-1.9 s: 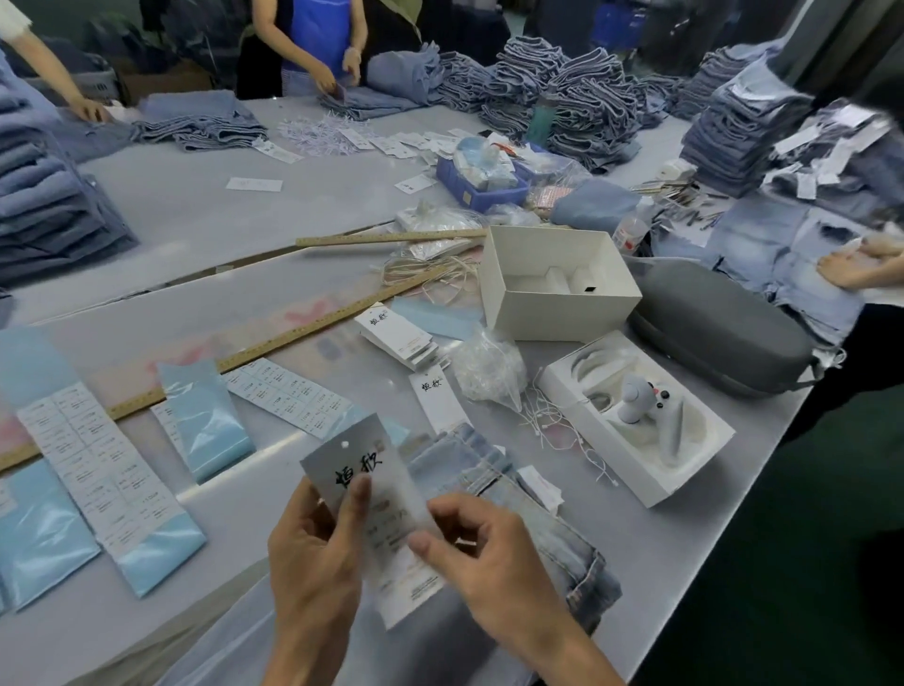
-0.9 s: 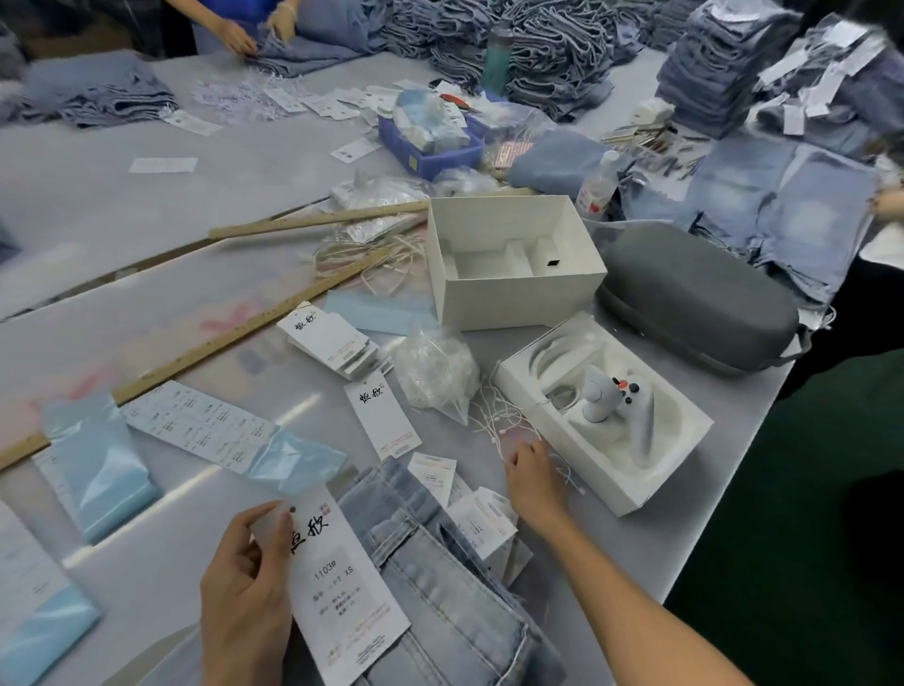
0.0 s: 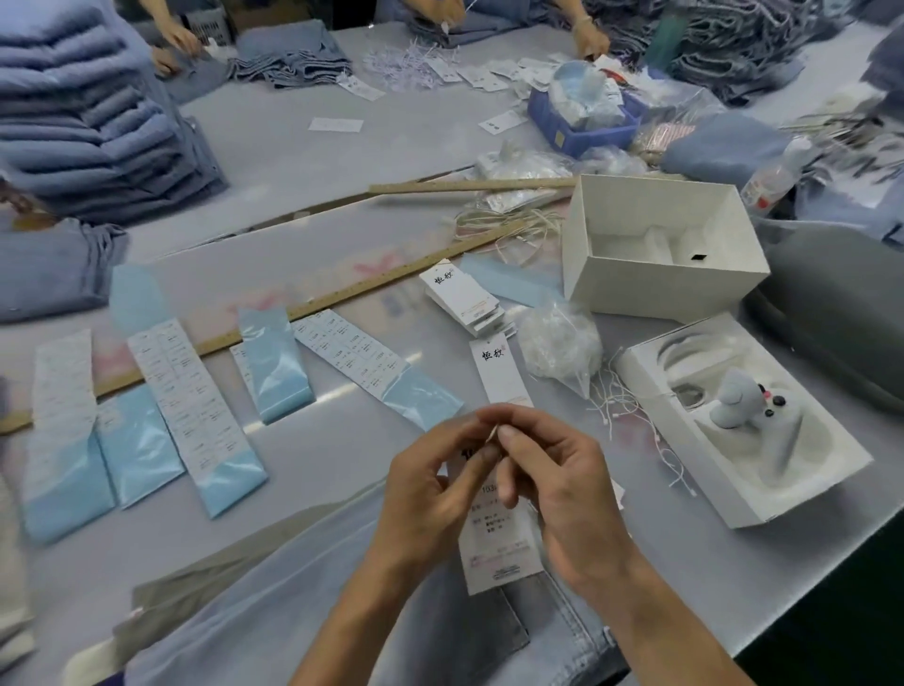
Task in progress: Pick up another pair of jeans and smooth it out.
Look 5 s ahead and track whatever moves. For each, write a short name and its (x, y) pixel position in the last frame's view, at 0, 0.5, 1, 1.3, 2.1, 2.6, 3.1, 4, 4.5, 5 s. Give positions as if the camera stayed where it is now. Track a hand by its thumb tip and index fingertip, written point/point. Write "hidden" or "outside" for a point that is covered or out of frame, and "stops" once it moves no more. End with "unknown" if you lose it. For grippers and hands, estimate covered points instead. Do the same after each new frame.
white printed hang tag: (494, 526) (453, 550) (436, 561) (453, 550) (464, 532) (464, 557) (473, 532) (597, 519) (653, 513) (622, 495)
thin white tag string: (493, 433) (485, 459) (464, 476) (476, 464) hidden hidden hidden (686, 394) (521, 481) (515, 473)
left hand: (492, 438)/(502, 409) (456, 466)/(464, 467) (455, 470)/(468, 474) (455, 476)/(465, 458) (433, 454)/(467, 439) (426, 467)/(444, 465) (423, 439)/(427, 440) (537, 483)/(522, 482) (511, 465)/(511, 476) (499, 476)/(518, 465)
right hand: (501, 431)/(480, 417) (518, 452)/(505, 430) (462, 478)/(453, 467) (481, 469)/(481, 469) (475, 460)/(475, 456) (452, 467)/(452, 467) (554, 421)/(547, 385) (743, 358)/(736, 359) (521, 504)/(525, 509) (516, 484)/(515, 487)

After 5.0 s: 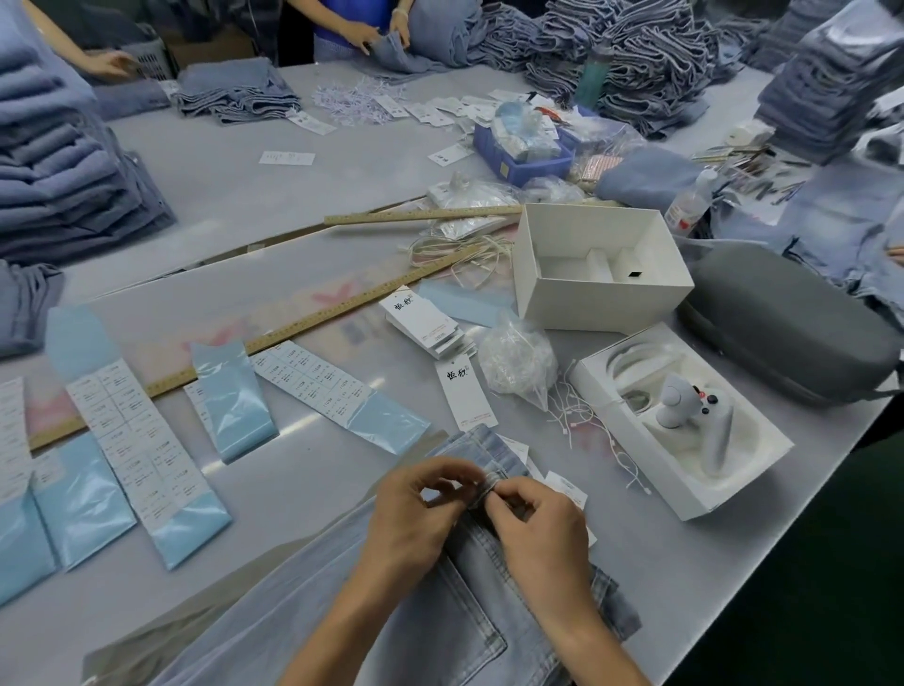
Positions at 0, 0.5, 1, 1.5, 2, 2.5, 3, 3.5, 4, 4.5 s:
white printed hang tag: (581, 497) (553, 483) (525, 470) (542, 482) (508, 488) (513, 479) (522, 478) (521, 475) (497, 515) hidden
thin white tag string: (483, 487) (467, 478) (446, 467) (459, 467) (457, 482) (504, 490) (502, 494) (494, 496) hidden hidden
left hand: (469, 492)/(485, 478) (460, 472)/(450, 448) (376, 438)/(339, 392) (398, 438)/(375, 410) (414, 447)/(396, 428) (492, 485)/(491, 468) (499, 493)/(498, 476) (494, 491)/(483, 472) (461, 461)/(456, 446) outside
right hand: (485, 498)/(484, 500) (485, 523)/(479, 500) (500, 522)/(512, 457) (536, 446)/(525, 438) (506, 495)/(503, 477) (522, 485)/(516, 485) (506, 495)/(501, 487) (499, 500)/(493, 491) (471, 455)/(455, 443) outside

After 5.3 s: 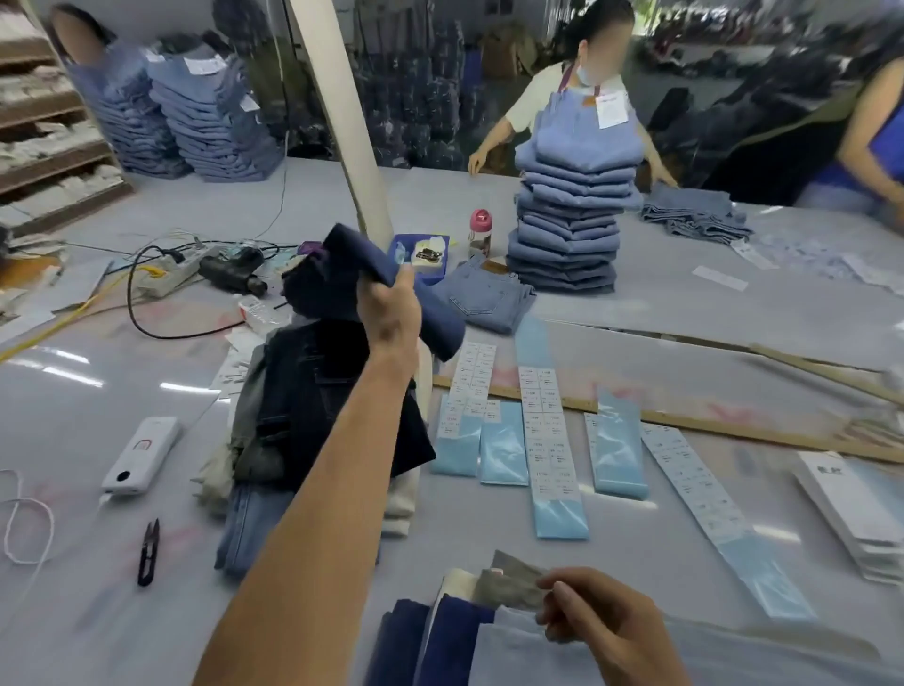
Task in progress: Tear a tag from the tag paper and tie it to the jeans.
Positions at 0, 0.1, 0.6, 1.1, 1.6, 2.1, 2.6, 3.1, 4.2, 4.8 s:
dark navy folded jeans: (364, 290) (410, 259) (858, 615) outside outside outside outside outside outside outside
left hand: (405, 265)/(388, 260) (491, 226)/(473, 210) (705, 520)/(714, 483) (589, 638)/(586, 609) (470, 659)/(465, 625) outside/(829, 672) outside outside outside outside
right hand: (553, 593)/(537, 584) (555, 565)/(537, 555) outside outside outside outside outside outside outside outside

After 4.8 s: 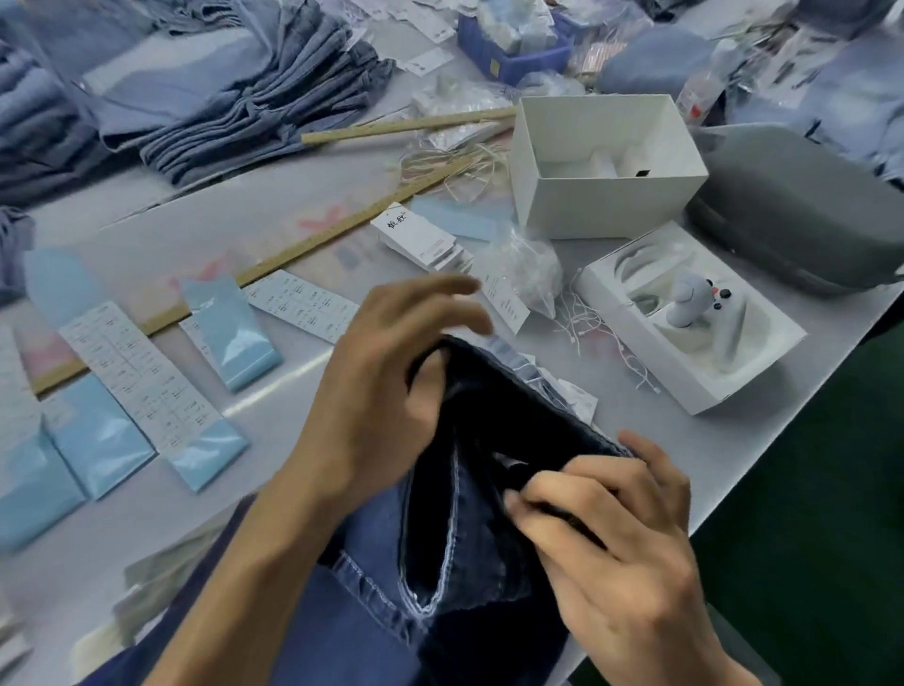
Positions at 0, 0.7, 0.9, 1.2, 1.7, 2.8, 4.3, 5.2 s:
dark navy folded jeans: (403, 559) (400, 579) (410, 578) (415, 569) (420, 566) (406, 548) (326, 554) hidden
left hand: (441, 345)/(486, 336) (499, 440)/(490, 429) (505, 413)/(503, 413) (505, 395)/(519, 391) (534, 393)/(535, 373) (305, 349)/(301, 337) (389, 550)/(394, 498) (358, 345)/(328, 330)
right hand: (526, 483)/(525, 499) (539, 472)/(531, 462) (554, 419)/(539, 421) (538, 429)/(532, 427) (540, 401)/(539, 412) (559, 409)/(555, 422) (473, 427)/(461, 406) (371, 326)/(353, 305)

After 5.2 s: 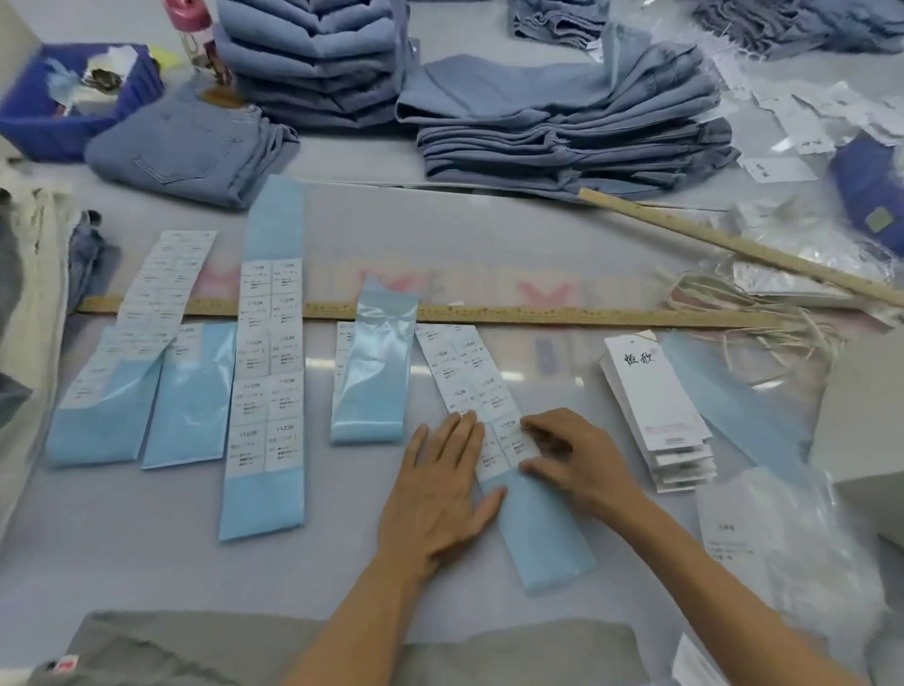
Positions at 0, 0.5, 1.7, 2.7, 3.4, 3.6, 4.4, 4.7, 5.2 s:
small white size sticker: (518, 447) (518, 447) (518, 447) (518, 447) (510, 436) (514, 437) (643, 363) (638, 444) (675, 472)
left hand: (498, 487)/(475, 434) (498, 482)/(474, 427) (497, 480)/(474, 421) (492, 483)/(476, 423) (493, 482)/(477, 424) (493, 483)/(477, 425) (496, 486)/(482, 424) (492, 470)/(494, 434) (674, 494)/(667, 529)
right hand: (526, 468)/(523, 426) (516, 470)/(518, 433) (517, 462)/(512, 446) (509, 463)/(503, 437) (511, 462)/(504, 451) (518, 448)/(514, 448) (656, 378)/(655, 374) (656, 463)/(660, 462) (731, 578)/(725, 545)

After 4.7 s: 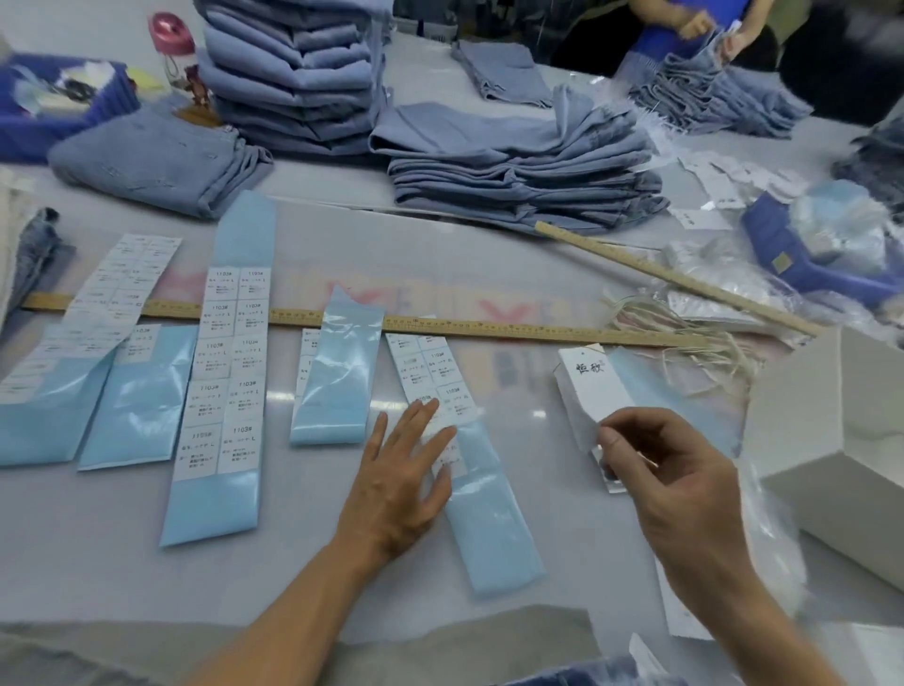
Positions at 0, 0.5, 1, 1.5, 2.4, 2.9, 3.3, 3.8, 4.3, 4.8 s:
small white size sticker: (588, 430) (633, 445) (712, 540) (892, 657) outside outside hidden hidden hidden outside
white printed hang tag: (597, 386) (597, 386) (597, 386) (606, 390) (700, 527) outside outside hidden hidden outside
left hand: (453, 467)/(455, 434) (616, 448)/(610, 481) (696, 510)/(689, 538) (631, 470)/(631, 421) (692, 534)/(695, 535) outside unknown
right hand: (602, 438)/(605, 433) (664, 510)/(659, 487) (743, 545)/(755, 561) outside outside outside unknown

